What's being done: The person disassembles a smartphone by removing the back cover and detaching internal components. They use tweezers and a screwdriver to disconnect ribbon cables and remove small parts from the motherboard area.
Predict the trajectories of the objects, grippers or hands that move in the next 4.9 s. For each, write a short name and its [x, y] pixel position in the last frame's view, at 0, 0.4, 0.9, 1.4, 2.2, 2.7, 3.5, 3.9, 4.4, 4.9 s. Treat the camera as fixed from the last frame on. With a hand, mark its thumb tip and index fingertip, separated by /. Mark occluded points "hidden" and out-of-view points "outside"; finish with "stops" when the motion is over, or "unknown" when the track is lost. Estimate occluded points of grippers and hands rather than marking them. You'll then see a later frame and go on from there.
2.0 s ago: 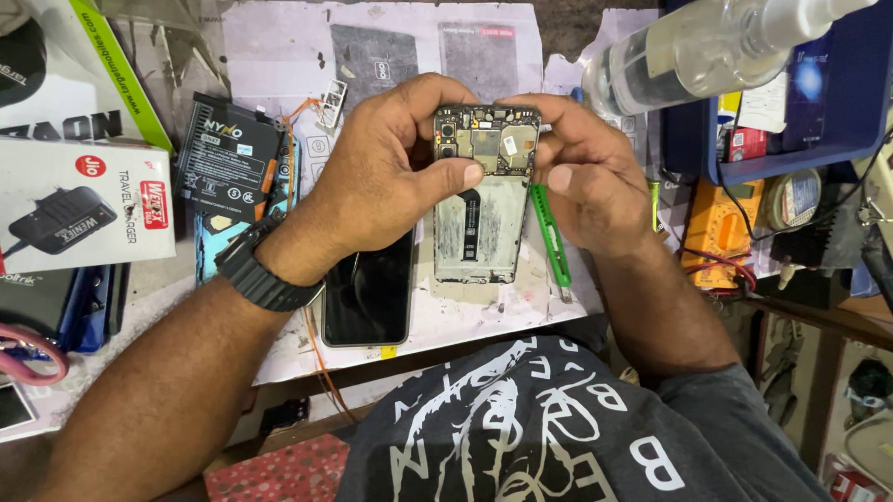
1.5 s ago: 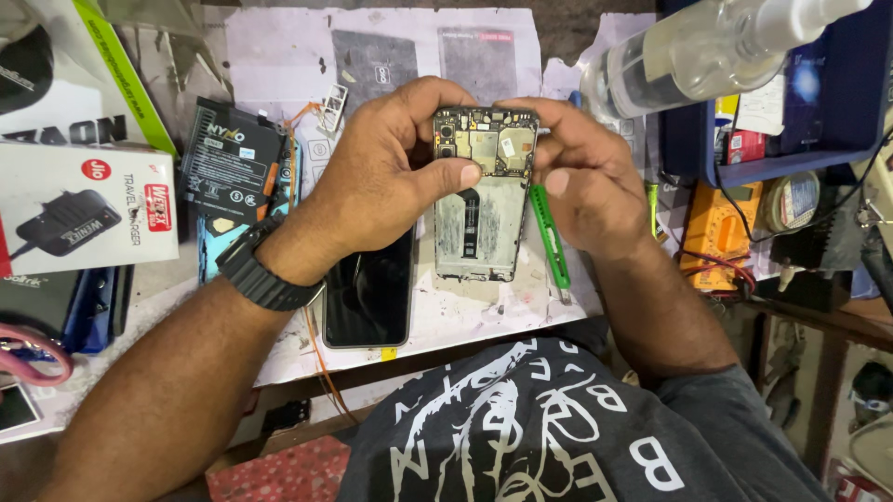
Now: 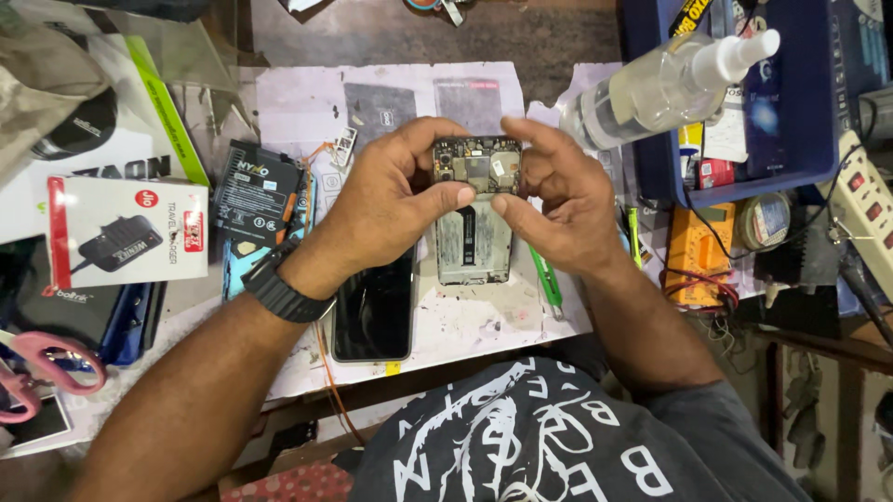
left hand: [472, 193]/[474, 143] [469, 195]/[470, 146] [467, 195]/[468, 144] [474, 201]/[483, 132] [474, 205]/[488, 141] [473, 207]/[488, 143] [472, 205]/[487, 150] [465, 198]/[480, 152] [460, 202]/[483, 164] [460, 198]/[477, 164]
right hand: [498, 203]/[510, 118] [498, 199]/[517, 135] [490, 195]/[512, 142] [494, 195]/[515, 139] [487, 202]/[506, 145] [480, 205]/[495, 149] [477, 204]/[501, 145] [525, 181]/[549, 128] [628, 265]/[646, 233] [661, 278]/[674, 253]

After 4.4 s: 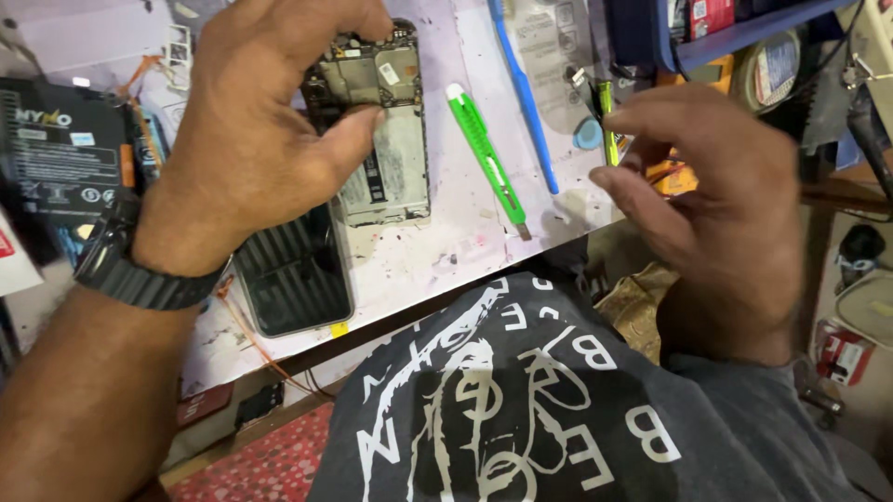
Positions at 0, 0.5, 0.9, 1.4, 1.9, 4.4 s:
right hand: [601, 167]/[625, 118] [645, 169]/[662, 134] [642, 157]/[655, 136] [487, 196]/[493, 149] [478, 206]/[490, 169] [403, 290]/[400, 266]

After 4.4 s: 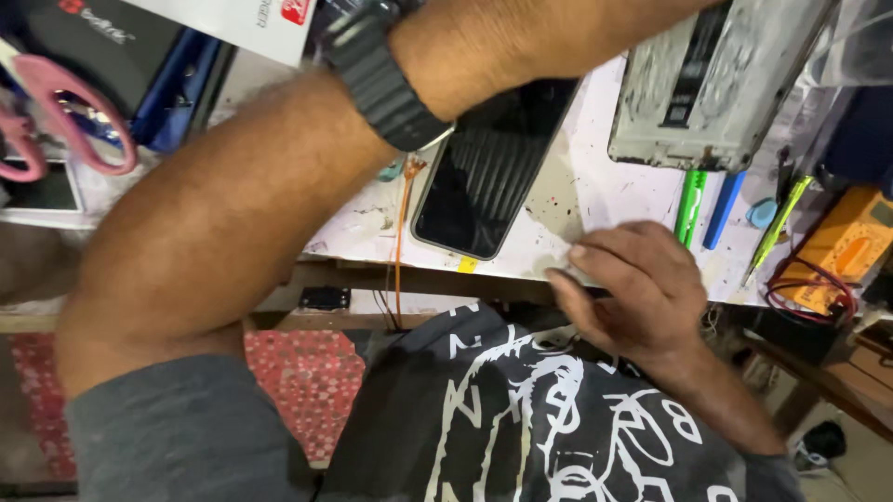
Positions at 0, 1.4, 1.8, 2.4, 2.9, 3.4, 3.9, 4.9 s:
opened smartphone with exposed motherboard: hidden hidden hidden hidden [732, 29] [756, 21] [732, 24] [689, 11]
small yellow-green screwdriver: [779, 226] [779, 226] [779, 226] [779, 226] [779, 226] [824, 228] [772, 204] [772, 204]
right hand: [548, 272]/[581, 250] [782, 240]/[801, 228] [738, 235]/[755, 219] [732, 222]/[773, 180] [854, 238]/[888, 215] [796, 255]/[845, 217] outside outside

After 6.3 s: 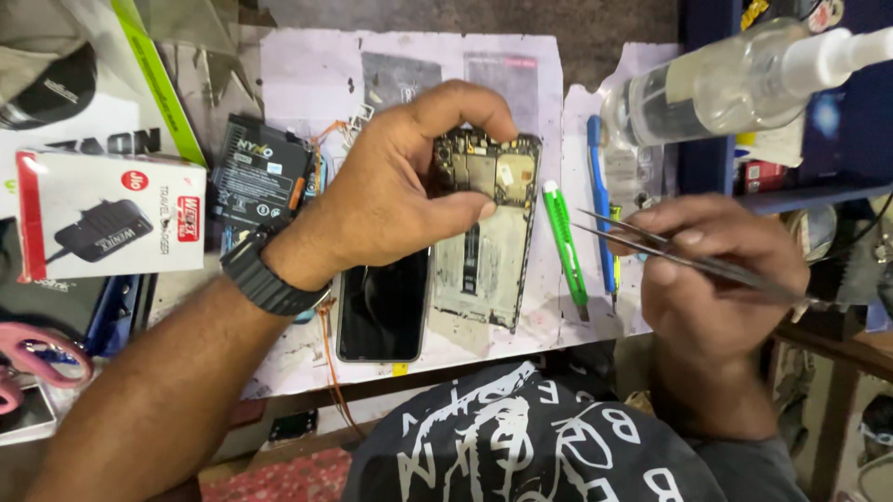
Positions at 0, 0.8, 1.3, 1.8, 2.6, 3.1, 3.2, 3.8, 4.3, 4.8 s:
opened smartphone with exposed motherboard: [486, 227] [483, 258] [481, 258] stops
metal tweezers: [687, 259] [665, 275] [657, 293] [651, 273] [653, 267] [655, 282] [654, 284] [648, 289] [641, 270] [640, 263]
left hand: [488, 207]/[509, 141] [486, 240]/[520, 184] [483, 243]/[517, 180] [483, 237]/[516, 181] [482, 233]/[514, 182] [481, 238]/[513, 187] [481, 237]/[514, 186] [481, 235]/[513, 184] [478, 233]/[507, 189] [477, 228]/[511, 186]
right hand: [671, 262]/[693, 239] [627, 268]/[655, 250] [615, 279]/[635, 268] [614, 268]/[632, 249] [610, 262]/[629, 241] [613, 280]/[632, 260] [611, 284]/[631, 265] [597, 278]/[620, 262] [603, 270]/[624, 254] [615, 266]/[638, 251]

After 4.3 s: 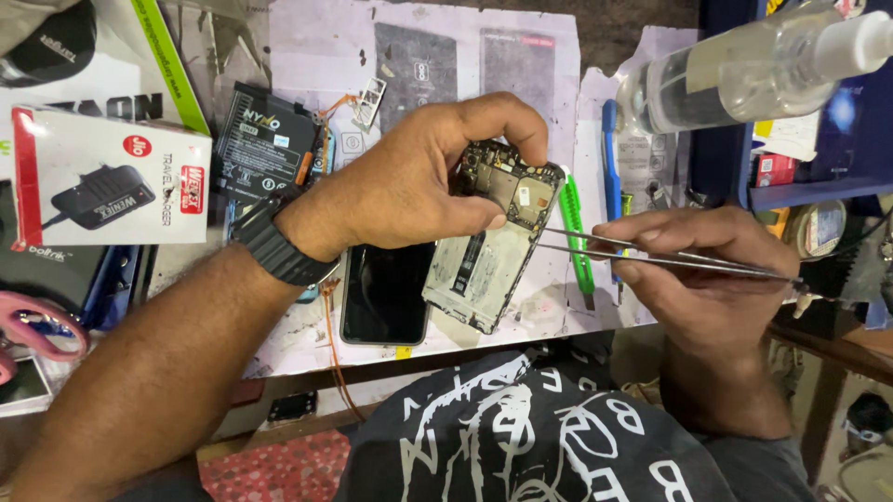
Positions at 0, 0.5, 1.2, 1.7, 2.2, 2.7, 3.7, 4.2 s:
metal tweezers: [667, 259] [665, 252] [654, 244] [640, 227] [639, 227] [640, 231] [665, 248] [655, 230]
right hand: [625, 258]/[650, 242] [637, 253]/[664, 239] [630, 250]/[658, 232] [634, 237]/[644, 221] [631, 235]/[645, 224] [631, 239]/[646, 224] [641, 256]/[676, 235] [641, 237]/[665, 222]

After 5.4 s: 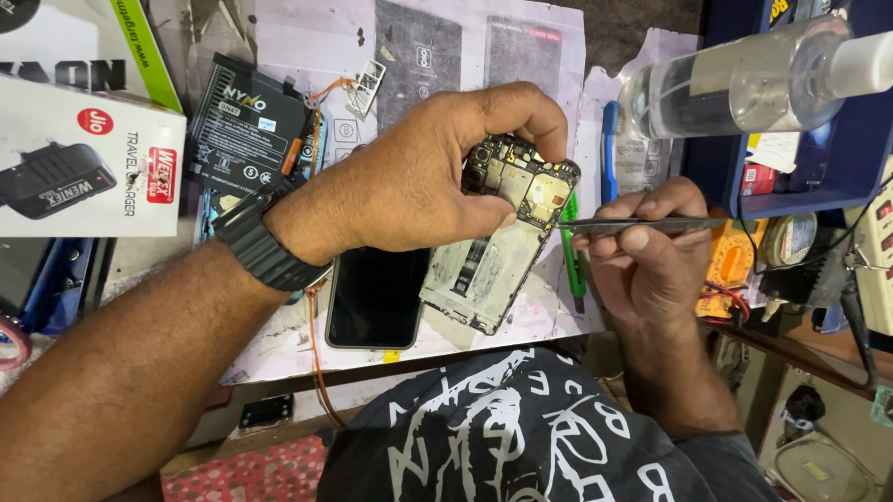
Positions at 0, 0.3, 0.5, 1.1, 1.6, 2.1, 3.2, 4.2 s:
metal tweezers: [642, 224] [642, 225] [642, 224] [642, 227] [641, 230] [756, 237] [638, 176] [627, 183]
left hand: [503, 204]/[554, 160] [503, 204]/[554, 161] [504, 204]/[558, 161] [504, 204]/[556, 161] [511, 208]/[551, 165] [515, 208]/[550, 150] [535, 196]/[536, 168] [527, 191]/[523, 163]
right hand: [631, 230]/[647, 218] [632, 229]/[647, 218] [630, 227]/[647, 216] [629, 233]/[649, 221] [628, 237]/[651, 225] [761, 233]/[726, 223] [573, 194]/[562, 170] [559, 205]/[554, 177]

